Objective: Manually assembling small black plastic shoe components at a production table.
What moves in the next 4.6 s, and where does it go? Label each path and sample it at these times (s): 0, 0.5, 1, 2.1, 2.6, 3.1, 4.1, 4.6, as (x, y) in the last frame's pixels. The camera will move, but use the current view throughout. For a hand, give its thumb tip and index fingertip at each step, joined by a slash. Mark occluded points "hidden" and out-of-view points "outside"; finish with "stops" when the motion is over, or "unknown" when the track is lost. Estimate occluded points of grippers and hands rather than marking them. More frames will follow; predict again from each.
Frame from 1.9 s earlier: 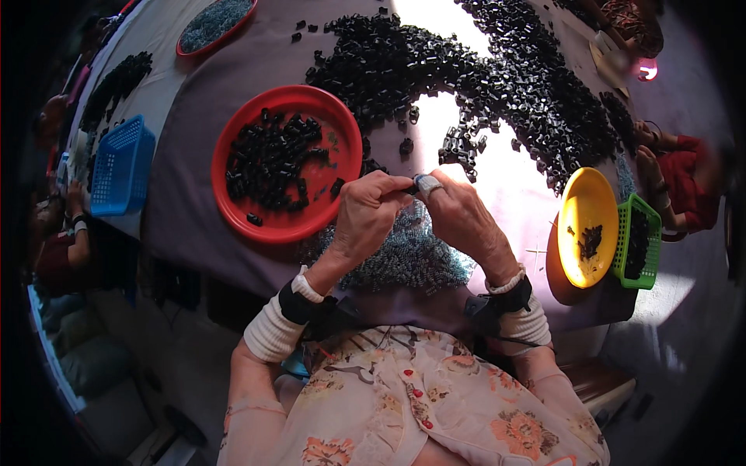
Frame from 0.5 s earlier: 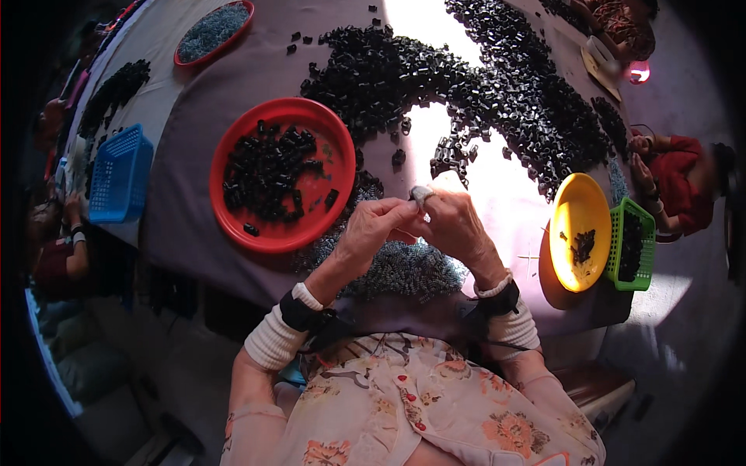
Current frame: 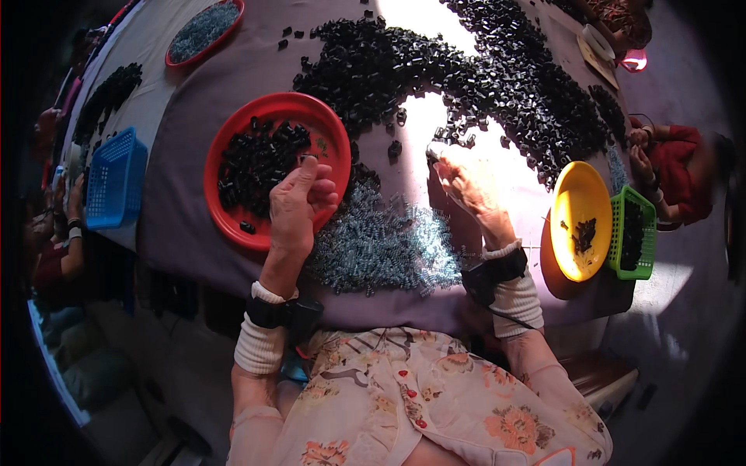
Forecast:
black plastic cord lock housing: hidden hidden (416, 191) (370, 184) (373, 183) (384, 182) (400, 184) (407, 191)
left hand: (305, 160)/(324, 171) (377, 178)/(385, 184) (400, 200)/(402, 190) (362, 187)/(372, 180) (371, 188)/(379, 182) (384, 188)/(390, 182) (400, 189)/(408, 181) (406, 199)/(410, 187)
right hand: (444, 192)/(440, 183) (460, 187)/(451, 171) (428, 211)/(422, 196) (402, 196)/(396, 191) (421, 195)/(414, 181) (432, 197)/(416, 181) (412, 196)/(416, 184) (419, 191)/(425, 184)

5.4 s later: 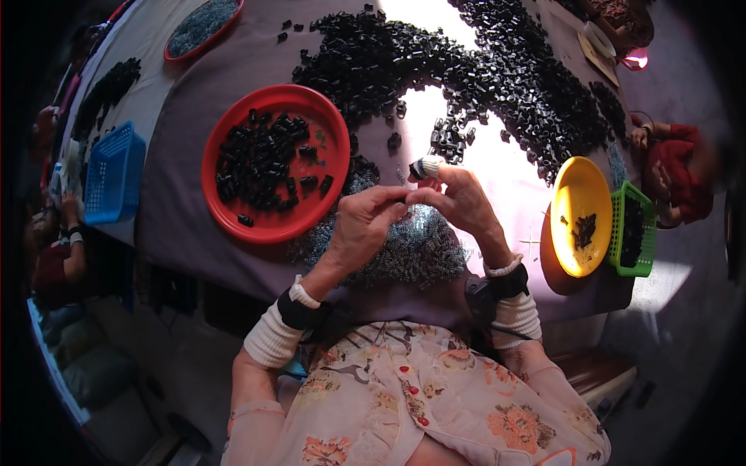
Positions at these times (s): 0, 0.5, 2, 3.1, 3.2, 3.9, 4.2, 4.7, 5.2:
black plastic cord lock housing: (402, 200) (370, 175) (390, 165) (410, 175) (410, 175) (410, 179) stops
black plastic cord lock plunger: hidden hidden (403, 166) (420, 173) (420, 173) (417, 177) (417, 181) hidden hidden
left hand: (399, 203)/(405, 192) (368, 181)/(373, 170) (388, 168)/(395, 160) (413, 180)/(416, 167) (413, 181)/(416, 167) (409, 188)/(411, 174) (406, 188)/(410, 175) (405, 192)/(411, 181) (399, 179)/(415, 188)
right hand: (411, 193)/(418, 182) (395, 153)/(396, 148) (411, 170)/(410, 158) (424, 178)/(427, 168) (424, 179)/(427, 169) (430, 187)/(430, 182) (428, 193)/(427, 187) (430, 199)/(428, 194) (409, 198)/(430, 191)

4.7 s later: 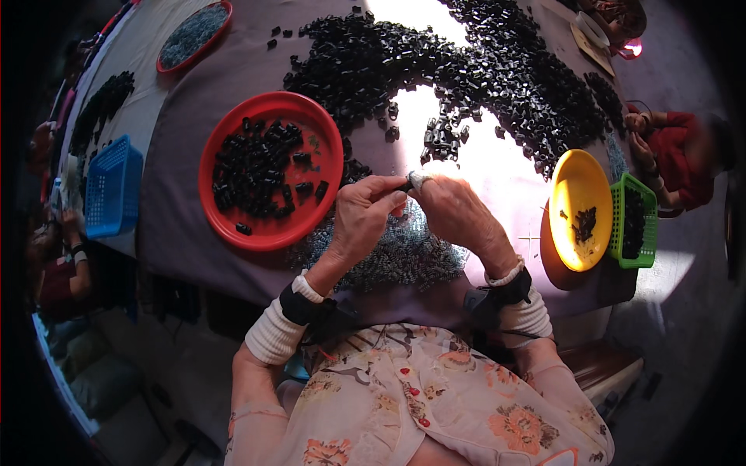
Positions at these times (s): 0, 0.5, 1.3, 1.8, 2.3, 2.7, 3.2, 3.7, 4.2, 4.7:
black plastic cord lock housing: (404, 186) (409, 183) (414, 203) hidden hidden hidden hidden hidden hidden hidden
black plastic cord lock housing: hidden hidden hidden hidden (399, 187) (370, 185) (383, 186) (383, 189) (393, 204) (393, 205)
left hand: (399, 194)/(405, 183) (392, 182)/(410, 189) (411, 208)/(422, 217) (289, 167)/(307, 174) (398, 196)/(406, 194) (364, 190)/(368, 175) (384, 194)/(387, 179) (386, 195)/(386, 185) (396, 210)/(395, 195) (396, 212)/(398, 197)
right hand: (425, 200)/(422, 195) (404, 200)/(425, 192) (418, 220)/(437, 214) (445, 182)/(432, 161) (407, 199)/(407, 196) (399, 181)/(394, 167) (395, 182)/(394, 173) (399, 185)/(397, 175) (406, 203)/(406, 193) (402, 207)/(401, 200)

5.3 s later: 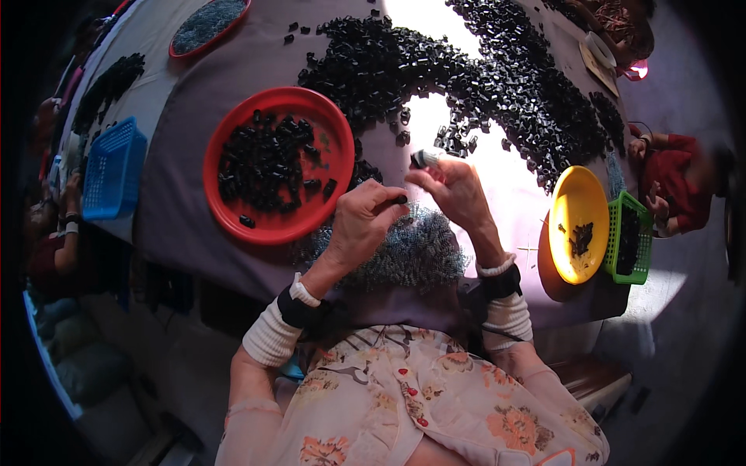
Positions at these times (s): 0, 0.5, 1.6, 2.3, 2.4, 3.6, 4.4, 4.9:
black plastic cord lock housing: (400, 199) (382, 179) (395, 173) (414, 180) (414, 180) (410, 184) (415, 185) (413, 191)
left hand: (402, 208)/(402, 193) (385, 189)/(386, 175) (400, 179)/(404, 170) (414, 186)/(419, 175) (414, 186)/(418, 175) (404, 194)/(409, 180) (406, 184)/(415, 184) (401, 184)/(415, 195)
right hand: (414, 176)/(418, 174) (423, 127)/(415, 133) (415, 185)/(418, 175) (424, 186)/(430, 176) (425, 187)/(430, 177) (429, 197)/(428, 190) (413, 195)/(429, 191) (409, 203)/(427, 196)

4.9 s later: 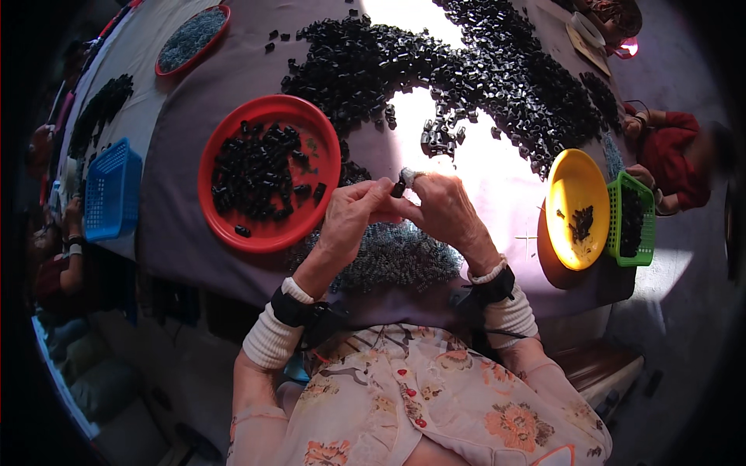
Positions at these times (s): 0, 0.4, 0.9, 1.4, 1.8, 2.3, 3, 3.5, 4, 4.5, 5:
black plastic cord lock housing: hidden hidden hidden (403, 185) (367, 174) (376, 180) (397, 196) (379, 176) (359, 165) (376, 168) (392, 172)
black plastic cord lock plunger: hidden hidden hidden hidden hidden hidden hidden hidden (381, 151) (389, 169) (403, 168)
left hand: (384, 183)/(399, 192) (402, 199)/(412, 213) (311, 166)/(324, 175) (399, 192)/(403, 178) (357, 171)/(364, 161) (364, 177)/(371, 167) (393, 204)/(398, 190) (379, 185)/(382, 171) (359, 172)/(362, 159) (373, 173)/(377, 164) (392, 180)/(395, 164)
right hand: (394, 201)/(413, 193) (403, 217)/(421, 208) (453, 178)/(450, 162) (408, 193)/(404, 186) (397, 185)/(390, 174) (395, 178)/(395, 172) (401, 198)/(402, 186) (405, 140)/(397, 134) (393, 161)/(387, 150) (394, 181)/(399, 170) (408, 176)/(417, 172)

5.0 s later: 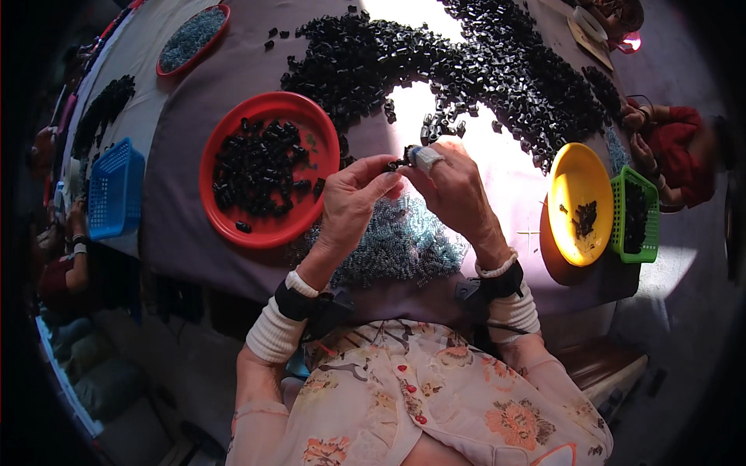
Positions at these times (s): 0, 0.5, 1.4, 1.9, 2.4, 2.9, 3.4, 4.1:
black plastic cord lock housing: (392, 167) (398, 171) (402, 178) (396, 182) (405, 172) (403, 181) (395, 181) hidden
left hand: (392, 175)/(394, 159) (396, 179)/(399, 164) (398, 188)/(402, 174) (387, 189)/(395, 175) (392, 174)/(402, 173) (389, 171)/(406, 190) (384, 182)/(400, 193) (314, 167)/(324, 159)
right hand: (407, 171)/(416, 167) (414, 176)/(413, 173) (424, 189)/(417, 183) (419, 188)/(414, 184) (402, 186)/(416, 183) (399, 193)/(421, 188) (388, 202)/(405, 189) (457, 179)/(461, 180)

